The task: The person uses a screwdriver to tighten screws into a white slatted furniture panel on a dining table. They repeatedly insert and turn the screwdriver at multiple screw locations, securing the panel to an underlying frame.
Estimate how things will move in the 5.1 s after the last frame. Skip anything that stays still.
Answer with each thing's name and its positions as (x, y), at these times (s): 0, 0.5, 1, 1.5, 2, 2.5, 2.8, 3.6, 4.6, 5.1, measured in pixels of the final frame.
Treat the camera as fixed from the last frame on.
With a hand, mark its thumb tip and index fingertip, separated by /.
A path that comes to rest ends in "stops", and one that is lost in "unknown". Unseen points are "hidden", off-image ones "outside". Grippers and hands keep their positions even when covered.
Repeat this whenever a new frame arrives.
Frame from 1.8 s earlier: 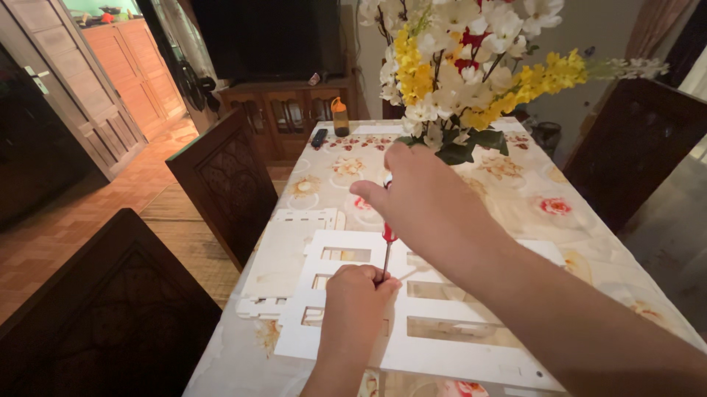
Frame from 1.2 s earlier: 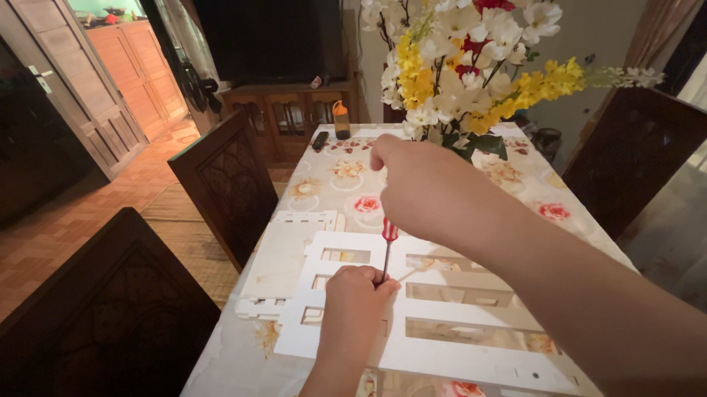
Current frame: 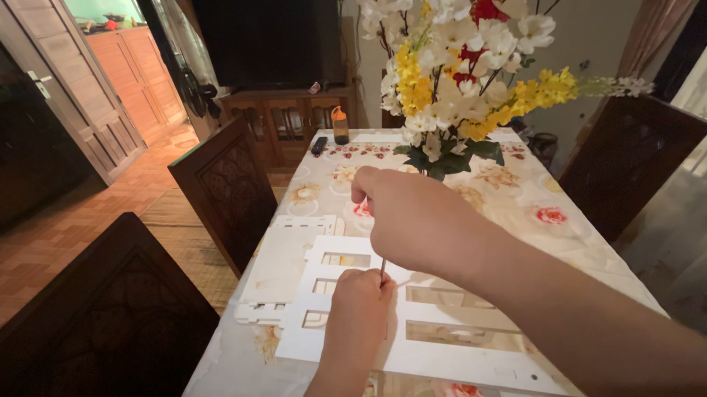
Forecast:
red, white and navy screwdriver: (383, 265) (390, 245) (381, 269) (377, 247) (383, 276) (371, 229) (371, 207) (374, 211) (284, 319) outside
left hand: (392, 284)/(385, 286) (395, 287)/(384, 287) (396, 289)/(387, 290) (395, 289)/(385, 289) (397, 288)/(386, 290) (398, 288)/(388, 289) (399, 289)/(387, 289) (396, 288)/(387, 288) (233, 328)/(233, 307) outside
right hand: (387, 225)/(362, 199) (375, 213)/(402, 202) (391, 226)/(349, 198) (347, 212)/(373, 204) (386, 239)/(361, 211) (354, 216)/(367, 183) (374, 215)/(357, 195) (368, 213)/(366, 192) (303, 317)/(309, 286) outside

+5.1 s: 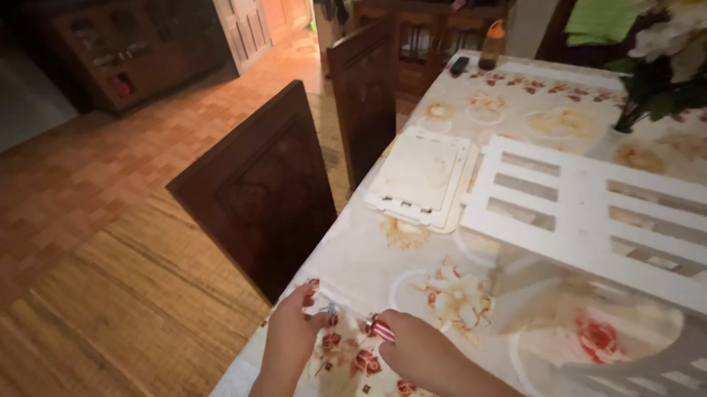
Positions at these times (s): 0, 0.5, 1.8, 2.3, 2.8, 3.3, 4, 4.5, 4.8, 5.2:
red, white and navy screwdriver: (379, 329) (381, 344) (522, 336) outside outside outside outside outside outside outside
small metal screw: hidden hidden (457, 293) outside outside outside outside outside hidden hidden
left hand: (328, 317)/(312, 280) (323, 328)/(317, 317) (452, 318)/(454, 288) outside outside outside outside outside outside outside
right hand: (386, 351)/(379, 337) (389, 371)/(389, 343) (539, 367)/(545, 348) outside outside outside outside outside outside outside

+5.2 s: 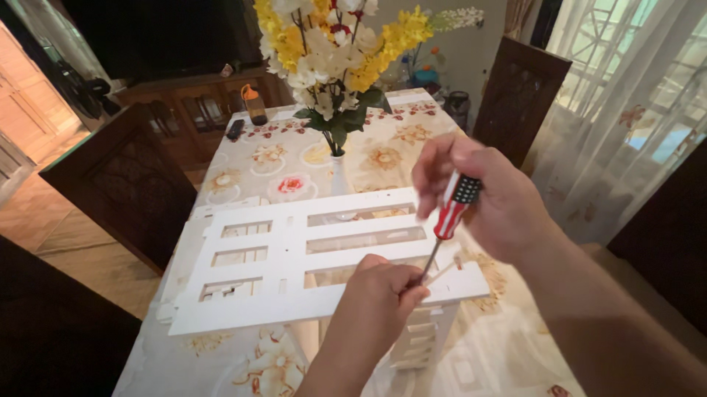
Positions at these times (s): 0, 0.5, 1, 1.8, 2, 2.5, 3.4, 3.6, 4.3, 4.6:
red, white and navy screwdriver: (450, 217) (433, 220) (423, 251) (420, 213) (421, 234) (416, 193) (411, 199) (421, 263) (426, 232) (421, 205)
right hand: (466, 153)/(436, 169) (420, 173)/(462, 187) (433, 212)/(408, 212) (404, 198)/(444, 200) (422, 195)/(416, 179) (373, 182)/(410, 138) (396, 194)/(373, 150) (367, 172)/(411, 123) (436, 198)/(413, 191) (393, 195)/(390, 162)

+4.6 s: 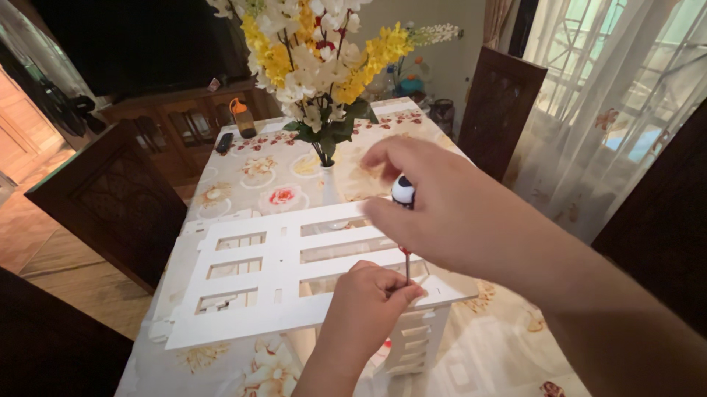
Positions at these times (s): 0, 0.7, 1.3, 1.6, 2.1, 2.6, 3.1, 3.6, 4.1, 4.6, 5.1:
red, white and navy screwdriver: (404, 215) (415, 231) (423, 238) (425, 240) (410, 234) (408, 239) (402, 238) (392, 213) (403, 241) (401, 231) (402, 237)
right hand: (377, 206)/(374, 175) (424, 214)/(388, 198) (401, 191)/(450, 170) (409, 204)/(431, 185) (428, 230)/(394, 219) (391, 201)/(453, 185) (430, 232)/(414, 233) (322, 209)/(346, 150) (405, 216)/(404, 213) (384, 246)/(362, 220) (407, 212)/(423, 222)

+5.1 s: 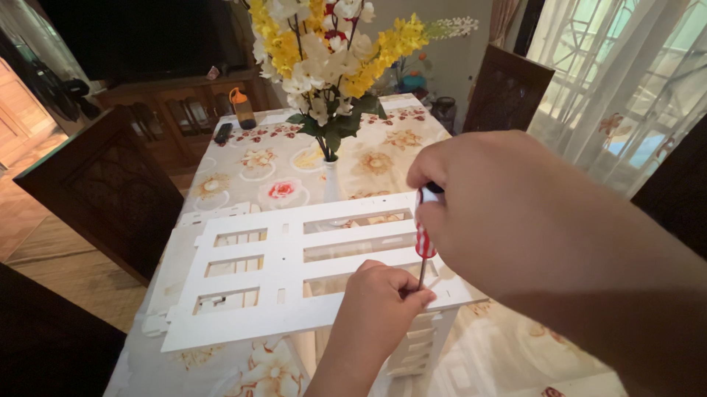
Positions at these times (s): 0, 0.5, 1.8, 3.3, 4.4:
red, white and navy screwdriver: (424, 238) (429, 223) (441, 243) (423, 230) (426, 245)
right hand: (431, 212)/(447, 223) (444, 224)/(408, 212) (433, 216)/(484, 218) (442, 227)/(424, 224) (445, 241)/(407, 221)

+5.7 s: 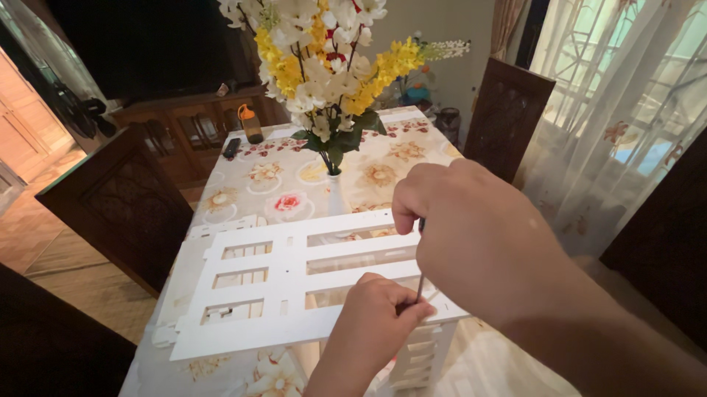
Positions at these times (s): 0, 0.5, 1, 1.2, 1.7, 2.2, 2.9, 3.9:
red, white and navy screwdriver: (421, 232) (427, 252) (425, 251) (422, 225) (426, 247) (423, 256) (424, 252) (429, 250)
left hand: (429, 314)/(419, 307) (429, 311)/(417, 304) (431, 314)/(425, 307) (428, 313)/(419, 305) (429, 314)/(422, 306) (431, 313)/(422, 310) (414, 320)/(423, 306) (428, 314)/(423, 310)
right hand: (429, 224)/(404, 223) (418, 212)/(456, 206) (438, 230)/(404, 215) (380, 214)/(384, 173) (429, 206)/(416, 187) (424, 222)/(399, 217) (418, 214)/(389, 196) (426, 213)/(417, 199)

